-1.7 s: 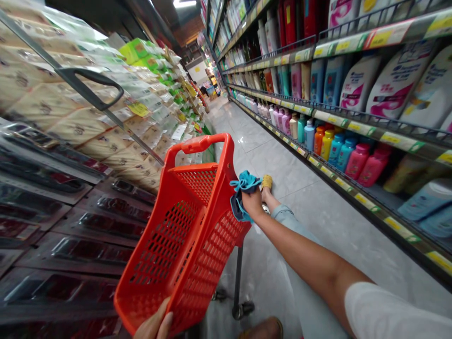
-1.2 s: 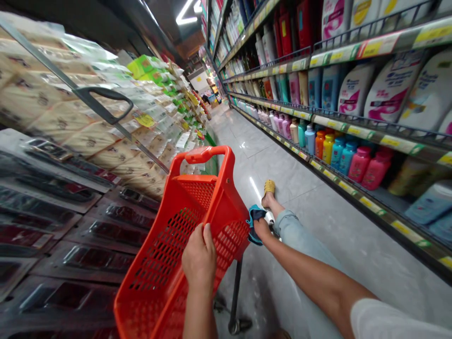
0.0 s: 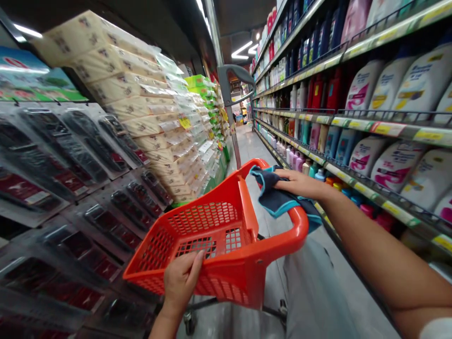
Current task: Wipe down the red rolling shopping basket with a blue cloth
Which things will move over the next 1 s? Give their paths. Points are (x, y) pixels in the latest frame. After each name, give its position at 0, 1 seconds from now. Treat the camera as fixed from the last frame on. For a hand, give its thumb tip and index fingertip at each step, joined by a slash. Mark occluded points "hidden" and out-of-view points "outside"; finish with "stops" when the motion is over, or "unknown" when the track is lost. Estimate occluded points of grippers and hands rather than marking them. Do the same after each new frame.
red rolling shopping basket: (215, 240) (214, 255)
blue cloth: (281, 196) (259, 200)
left hand: (200, 254)/(196, 275) outside/(221, 291)
right hand: (270, 183)/(261, 183) (244, 213)/(237, 213)

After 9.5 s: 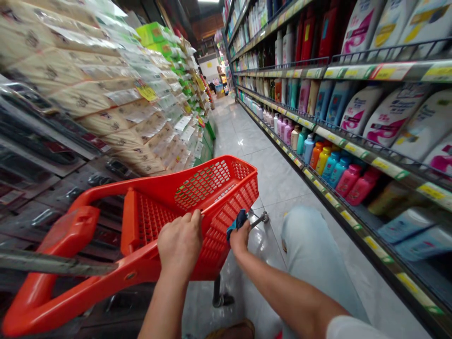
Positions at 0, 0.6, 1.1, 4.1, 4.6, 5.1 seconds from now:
red rolling shopping basket: (180, 215) (176, 232) (173, 249) hidden hidden hidden
blue cloth: (238, 224) (269, 179) (257, 185) (207, 257) (164, 273) (165, 279)
left hand: (196, 219)/(196, 220) (180, 245)/(189, 236) (180, 272)/(178, 269) unknown
right hand: (239, 224)/(242, 213) (271, 172)/(271, 165) (255, 183)/(253, 179) (206, 268)/(198, 268) (162, 271)/(151, 265) (162, 272)/(161, 263)

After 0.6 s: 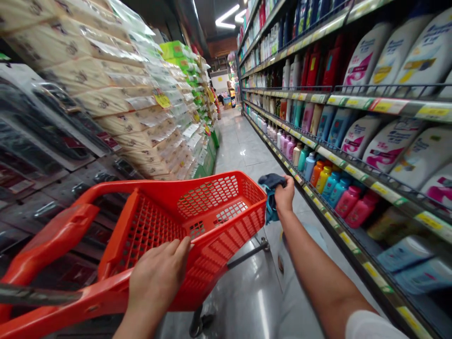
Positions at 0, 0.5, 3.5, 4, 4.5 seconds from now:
red rolling shopping basket: (177, 237) (173, 254) hidden hidden hidden
blue cloth: (271, 192) (259, 197) (201, 267) (158, 280) (159, 287)
left hand: (180, 251)/(188, 242) (178, 279)/(176, 275) unknown
right hand: (273, 185)/(274, 179) (257, 195)/(255, 191) (199, 279)/(191, 279) (155, 277)/(146, 270) (156, 278)/(156, 268)

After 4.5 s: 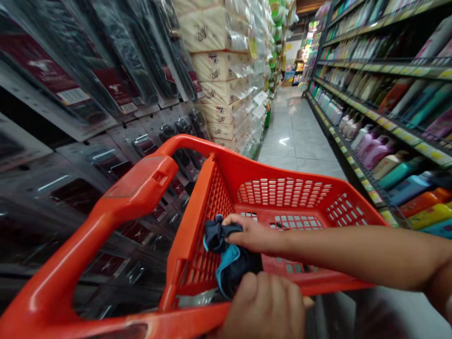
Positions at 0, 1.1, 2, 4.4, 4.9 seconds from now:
red rolling shopping basket: hidden (347, 336) (298, 283) hidden (278, 222)
blue cloth: (230, 254) (258, 241) (204, 292) (383, 281) (311, 172)
right hand: (227, 244)/(226, 233) (247, 237)/(233, 225) (238, 327)/(196, 308) (389, 255)/(365, 236) (318, 149)/(314, 148)

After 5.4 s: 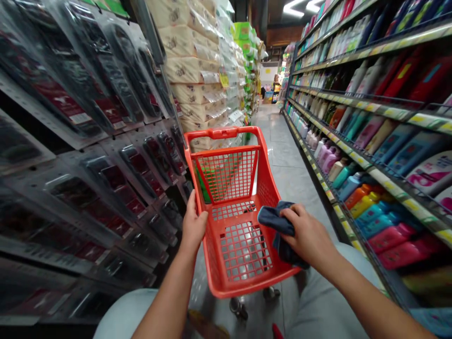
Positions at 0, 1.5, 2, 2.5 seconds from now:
blue cloth: (281, 229) hidden (246, 281) (218, 231)

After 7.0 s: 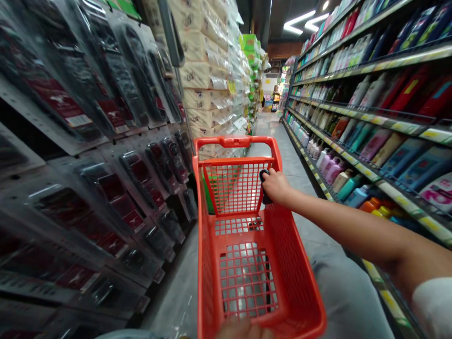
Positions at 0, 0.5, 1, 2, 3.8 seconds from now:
red rolling shopping basket: hidden (248, 216) (257, 214) (272, 210) hidden
blue cloth: (265, 186) (268, 220) (293, 201) (277, 227) (300, 211)
right hand: (267, 190)/(268, 194) (273, 224)/(269, 225) (300, 199)/(292, 201) (287, 254)/(275, 244) (299, 219)/(301, 208)

